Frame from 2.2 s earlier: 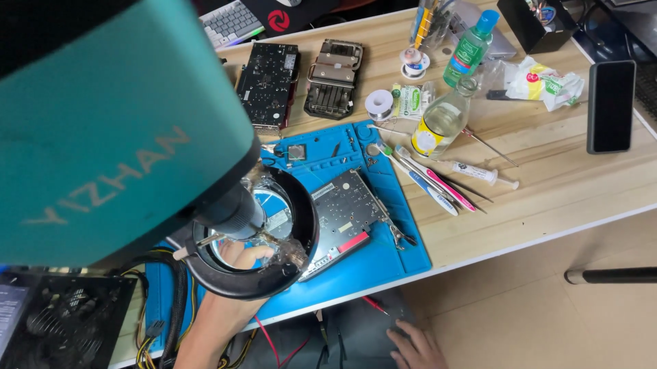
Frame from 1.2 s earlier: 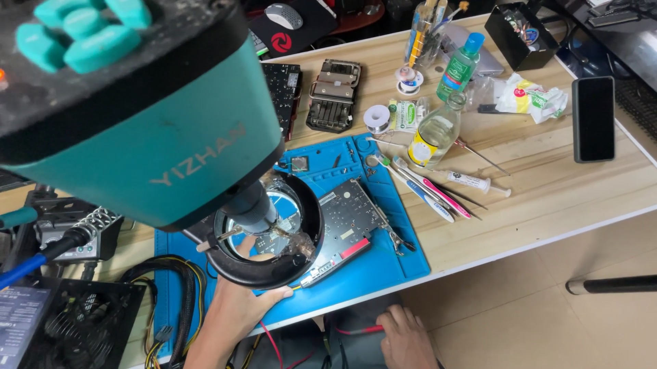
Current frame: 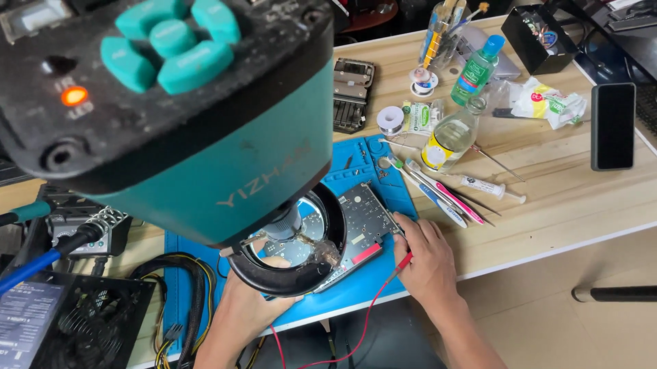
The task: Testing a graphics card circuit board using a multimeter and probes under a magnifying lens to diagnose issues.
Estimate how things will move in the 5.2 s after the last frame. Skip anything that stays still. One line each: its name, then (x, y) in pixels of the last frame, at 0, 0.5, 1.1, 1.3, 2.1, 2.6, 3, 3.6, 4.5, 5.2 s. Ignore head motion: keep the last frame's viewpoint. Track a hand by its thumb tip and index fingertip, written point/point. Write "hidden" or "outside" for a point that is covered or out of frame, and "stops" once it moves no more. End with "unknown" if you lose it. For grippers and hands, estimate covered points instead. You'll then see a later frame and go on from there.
left hand: (302, 292)/(295, 271) (300, 296)/(293, 270) (299, 296)/(287, 263) (300, 296)/(282, 252) (302, 294)/(299, 251) (303, 291)/(302, 258) (306, 283)/(296, 248) (308, 285)/(293, 245) (303, 297)/(285, 245) (298, 297)/(284, 258)
right hand: (398, 234)/(397, 215) (397, 237)/(396, 214) (396, 237)/(396, 215) (396, 236)/(397, 215) (397, 236)/(396, 215) (397, 235)/(395, 217) (397, 236)/(395, 217) (398, 236)/(395, 216) (400, 235)/(400, 214) (407, 236)/(407, 233)

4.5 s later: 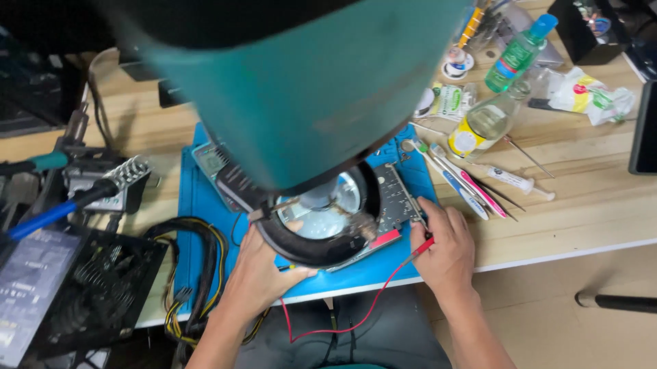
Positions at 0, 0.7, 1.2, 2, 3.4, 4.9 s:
graphics card circuit board: (349, 216) (347, 225) (348, 224) (345, 235) (336, 258) (312, 253)
red multimeter probe: (426, 245) (430, 243) (430, 242) (486, 253) (444, 257) (604, 304)
left hand: (314, 274)/(299, 220) (310, 274)/(299, 233) (310, 272)/(300, 234) (295, 263)/(293, 229) (275, 268)/(283, 258) (261, 259)/(259, 258)
right hand: (419, 221)/(422, 200) (425, 223)/(425, 220) (424, 224)/(427, 224) (448, 234)/(424, 204) (422, 232)/(408, 199) (595, 314)/(583, 302)

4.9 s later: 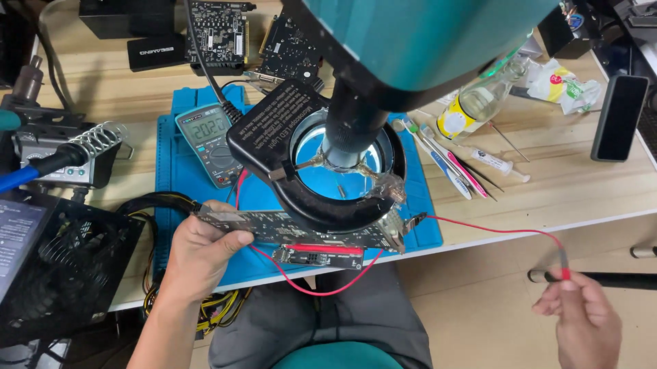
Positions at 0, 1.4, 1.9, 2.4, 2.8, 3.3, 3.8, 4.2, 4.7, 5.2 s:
graphics card circuit board: (303, 230) (332, 288) (314, 249) (346, 244) (346, 260) (345, 239) (343, 228) (335, 234) (341, 210) (336, 210)
red multimeter probe: (566, 275) (442, 211) (432, 265) (430, 308) hidden hidden hidden hidden hidden hidden
left hand: (249, 235)/(246, 234) (256, 280)/(272, 269) (238, 244)/(244, 239) (291, 252)/(297, 252) (299, 272)/(303, 270) (298, 254)/(300, 253) (297, 234)/(306, 225) (287, 237)/(298, 229) (271, 225)/(293, 205) (299, 244)/(284, 184)
right hand: (558, 283)/(548, 274) (433, 214)/(421, 211) (434, 272)/(426, 282) (468, 262)/(446, 256) (393, 181)/(394, 173) (362, 154)/(366, 151) (383, 124)/(381, 133) (391, 168)/(388, 164) (369, 162)/(380, 154) (403, 165)/(395, 159)

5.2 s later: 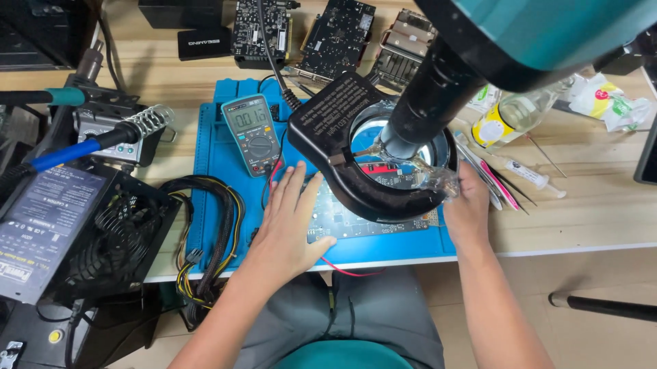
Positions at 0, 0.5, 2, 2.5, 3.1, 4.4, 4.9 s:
red multimeter probe: hidden hidden (500, 304) (447, 234) (447, 240) (448, 238) (452, 244)
left hand: (330, 241)/(321, 180) (332, 244)/(318, 178) (335, 245)/(314, 184) (330, 248)/(314, 189) (332, 255)/(319, 188) (328, 243)/(320, 194) (327, 239)/(326, 205)
right hand: (442, 171)/(433, 165) (444, 283)/(443, 276) (490, 284)/(489, 280) (427, 210)/(433, 208) (438, 213)/(441, 208) (440, 210)/(443, 226) (440, 216)/(440, 220)

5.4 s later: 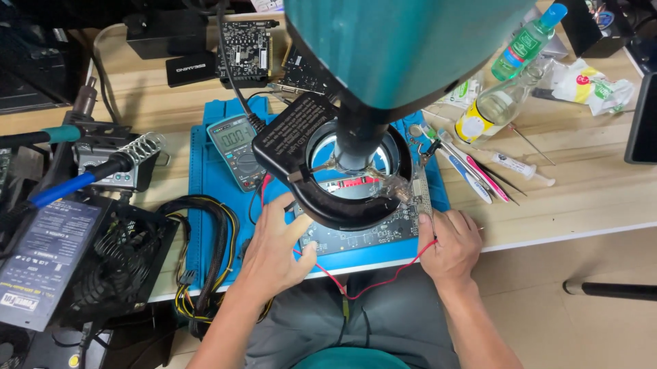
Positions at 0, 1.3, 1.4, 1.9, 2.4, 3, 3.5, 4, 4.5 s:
graphics card circuit board: (362, 219) (360, 219) (361, 219) (362, 221) (365, 217) (360, 208) stops
left hand: (314, 244)/(319, 215) (315, 246)/(320, 212) (315, 246)/(320, 211) (327, 265)/(318, 220) (329, 255)/(323, 208) (336, 239)/(323, 187) (335, 237)/(336, 202) (333, 239)/(324, 197) (327, 243)/(315, 201)
right hand: (425, 214)/(427, 215) (423, 214)/(427, 213) (423, 214)/(427, 214) (428, 212)/(430, 223) (428, 211)/(433, 202) stops

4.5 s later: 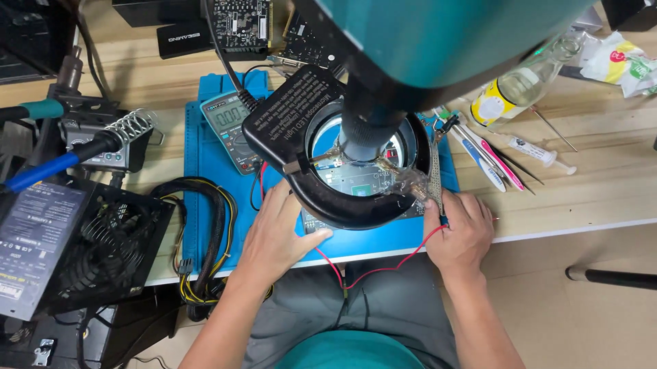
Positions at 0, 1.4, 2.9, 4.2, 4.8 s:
graphics card circuit board: (366, 192) (368, 195) (366, 192) (383, 199) (385, 204)
red multimeter probe: (449, 227) (450, 229) (448, 227) (462, 224) (463, 225)
left hand: (329, 230)/(317, 186) (330, 230)/(326, 195) (333, 233)/(321, 187) (342, 242)/(326, 179) (346, 251)/(325, 179)
right hand: (432, 200)/(438, 193) (435, 201)/(439, 191) (434, 200)/(441, 192) (461, 198)/(461, 186) (465, 200)/(465, 186)

